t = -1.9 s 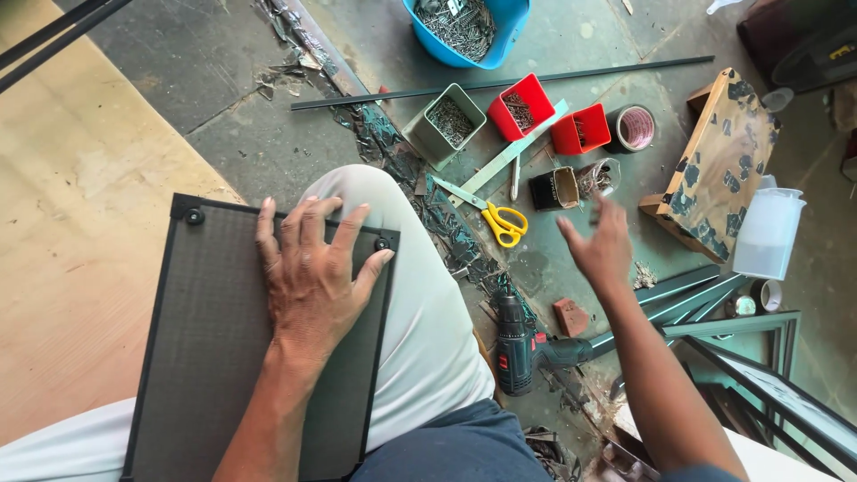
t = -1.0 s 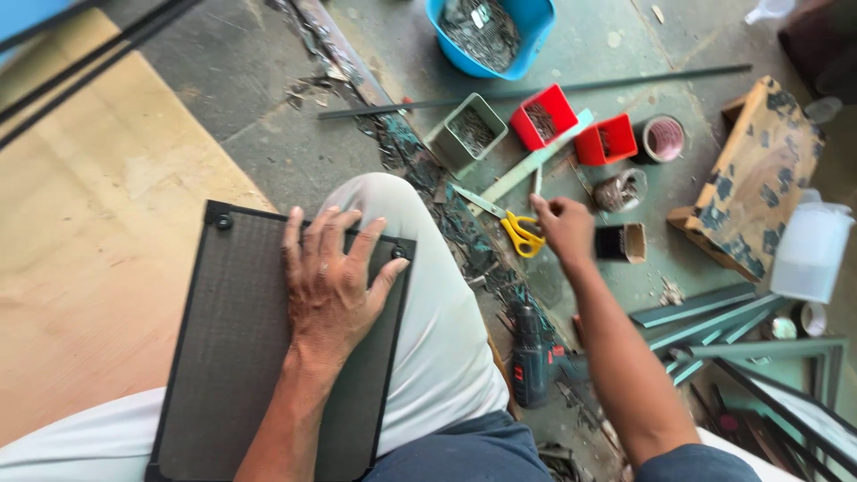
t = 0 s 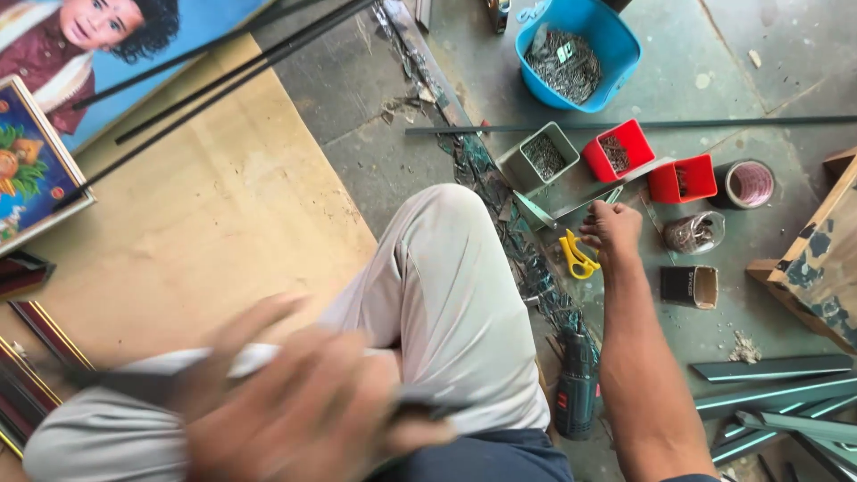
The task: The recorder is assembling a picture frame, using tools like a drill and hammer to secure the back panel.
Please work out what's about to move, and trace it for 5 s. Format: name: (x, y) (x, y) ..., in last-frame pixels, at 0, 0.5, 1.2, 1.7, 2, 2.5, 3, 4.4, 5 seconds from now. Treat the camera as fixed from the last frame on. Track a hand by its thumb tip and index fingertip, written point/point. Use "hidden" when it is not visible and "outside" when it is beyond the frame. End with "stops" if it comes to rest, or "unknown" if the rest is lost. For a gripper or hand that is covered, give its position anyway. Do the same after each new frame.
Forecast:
black picture frame: (268, 399) (348, 380) (347, 376) (351, 356) (347, 360) (347, 355) (344, 355) (356, 362) (354, 361)
steel ruler: (609, 189) (587, 193) (600, 199) (618, 220) (629, 121) (421, 289) (419, 295) (437, 307) (443, 308)
left hand: (433, 416)/(362, 362) (185, 385)/(155, 363) (355, 281)/(327, 250) (380, 231)/(370, 230) (367, 230)/(355, 223) (353, 236)/(346, 221) (363, 241)/(352, 231) (408, 289)/(360, 231) (408, 295)/(361, 235)
right hand: (589, 204)/(589, 211) (549, 208)/(561, 219) (576, 206)/(587, 209) (623, 210)/(629, 219) (608, 220)/(631, 212) (494, 356)/(497, 321) (499, 355)/(504, 320) (500, 368)/(497, 326) (686, 242)/(726, 220)

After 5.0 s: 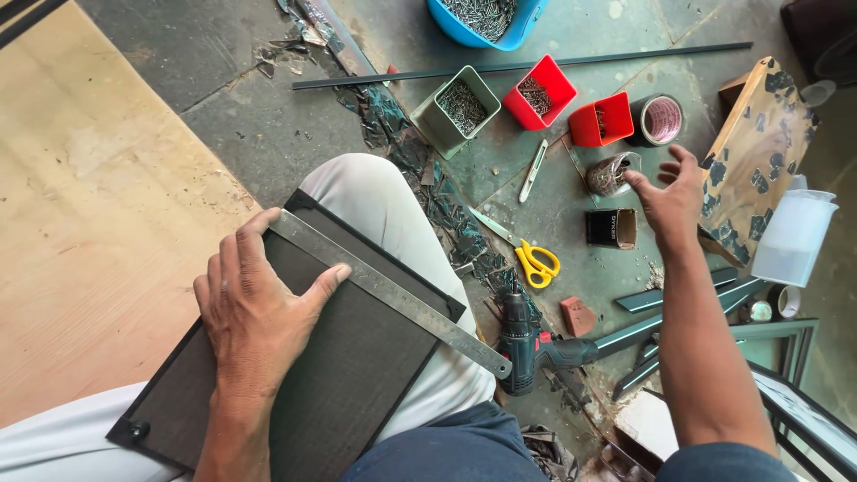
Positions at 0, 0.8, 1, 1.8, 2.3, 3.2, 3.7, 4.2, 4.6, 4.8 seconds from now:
steel ruler: (390, 293) (394, 301) (391, 299) (383, 293) (384, 289) (372, 280) stops
small nail: hidden hidden hidden (494, 223) (425, 255) (393, 264) (391, 268) (394, 267) (394, 263) (397, 256)
right hand: (625, 176)/(661, 149) (549, 118)/(552, 102) (553, 121)/(558, 104) (500, 226)/(499, 218) (435, 264)/(429, 245) (401, 272)/(405, 267) (402, 275)/(406, 271) (404, 271)/(408, 271) stops

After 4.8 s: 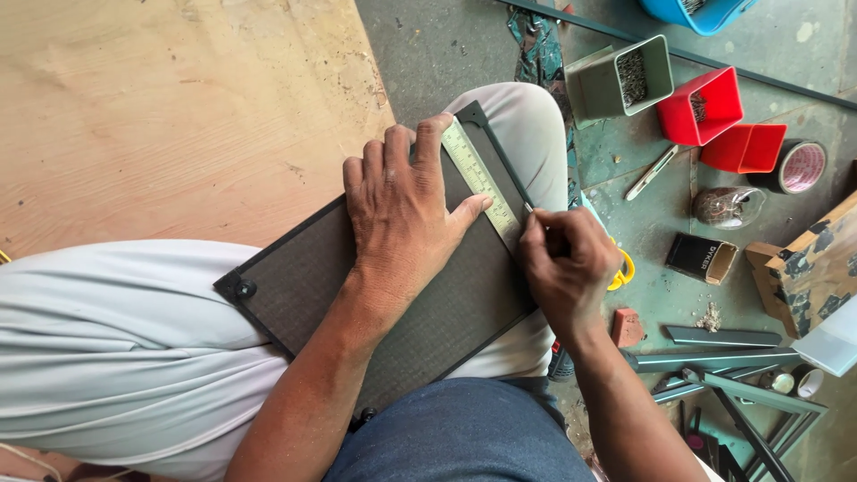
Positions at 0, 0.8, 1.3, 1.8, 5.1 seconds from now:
black picture frame: (391, 270) (390, 272) (389, 271) (390, 272) (478, 125)
steel ruler: (506, 224) (502, 224) (500, 221) (500, 222) outside
small nail: (529, 209) (515, 214) (511, 213) (512, 214) hidden
left hand: (486, 205)/(444, 116) (482, 204)/(438, 114) (480, 203)/(437, 110) (480, 201)/(436, 111) outside
right hand: (529, 221)/(537, 225) (524, 221)/(533, 222) (520, 220)/(528, 220) (520, 218)/(529, 220) (519, 97)/(501, 101)

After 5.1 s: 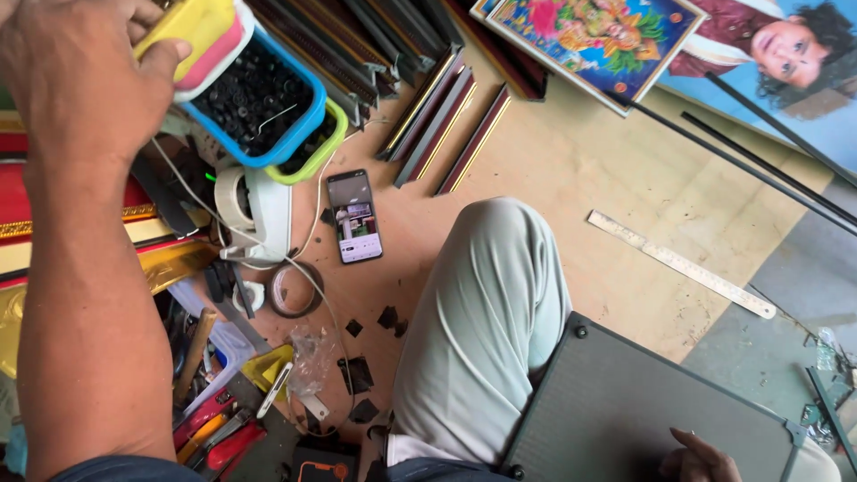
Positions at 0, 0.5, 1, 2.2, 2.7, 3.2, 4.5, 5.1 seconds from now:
black picture frame: (649, 428) (674, 432) (670, 416) (659, 407) (650, 389) (663, 417) (655, 421) (604, 438)
metal ring hanger: hidden hidden hidden outside (120, 19) (482, 212) (615, 455) outside
right hand: (699, 453)/(683, 439) (718, 450)/(703, 439) (728, 430)/(712, 419) (687, 382)/(674, 366) (718, 374)/(705, 356) (655, 447)/(644, 424) (623, 470)/(609, 454) outside

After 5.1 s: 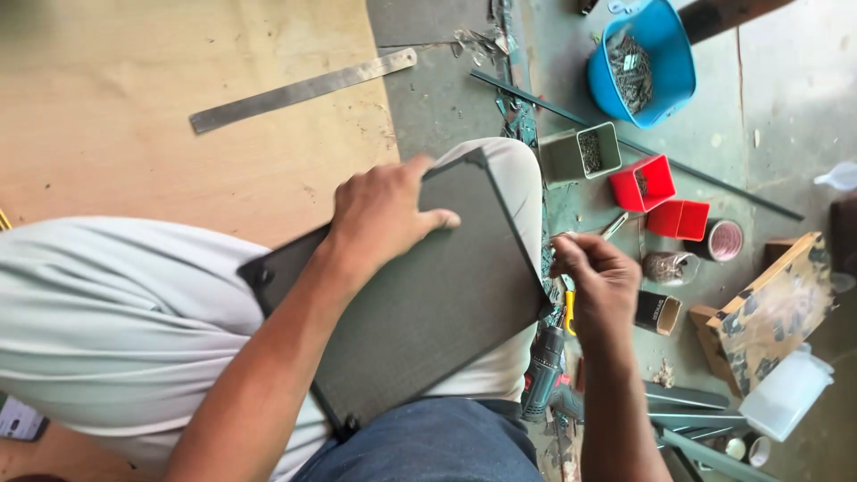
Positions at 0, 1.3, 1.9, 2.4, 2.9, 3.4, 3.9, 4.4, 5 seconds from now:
small nail: hidden hidden hidden hidden (568, 250) (518, 249) (504, 234) stops
metal ring hanger: (557, 242) (511, 229) (510, 230) (508, 233) stops
left hand: (452, 221)/(425, 166) (493, 228)/(499, 213) (499, 232)/(498, 215) (495, 233)/(497, 216) (489, 224)/(507, 229) (491, 231)/(505, 232) stops
right hand: (566, 242)/(560, 237) (516, 231)/(521, 228) (509, 232)/(517, 231) (513, 236)/(520, 234) (567, 253)/(565, 220) (526, 249)/(542, 225) (516, 240)/(516, 233) stops

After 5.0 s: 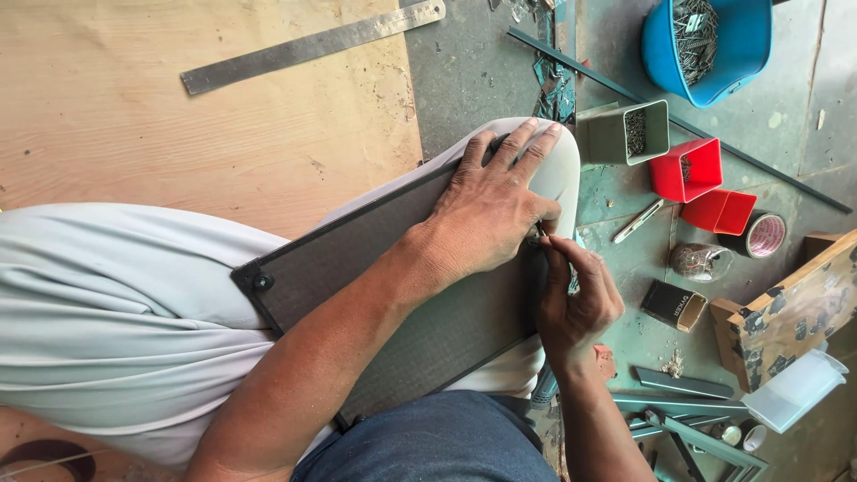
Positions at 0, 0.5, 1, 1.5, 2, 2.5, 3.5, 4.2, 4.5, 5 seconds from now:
metal ring hanger: (538, 230) (554, 225) (554, 219) (553, 221) (549, 222) (550, 227) (551, 231) (543, 230) (542, 230) (555, 222)
wooden-handled hammer: hidden hidden hidden hidden (702, 296) (619, 295) (554, 380) hidden hidden hidden
left hand: (530, 225)/(542, 227) (532, 235)/(543, 243) (547, 236)/(551, 239) (546, 237)/(550, 240) (541, 241)/(545, 245) (543, 235)/(540, 241) (536, 220)/(555, 213) (540, 234)/(545, 224) (539, 233)/(547, 226) (538, 234)/(559, 223)
right hand: (554, 245)/(557, 238) (562, 243)/(572, 224) (633, 250)/(649, 227) (549, 299)/(560, 279) (676, 311)/(693, 283) (623, 336)/(634, 304) (593, 303)/(603, 288) (541, 245)/(551, 239) (598, 242)/(596, 237) (566, 242)/(572, 243)

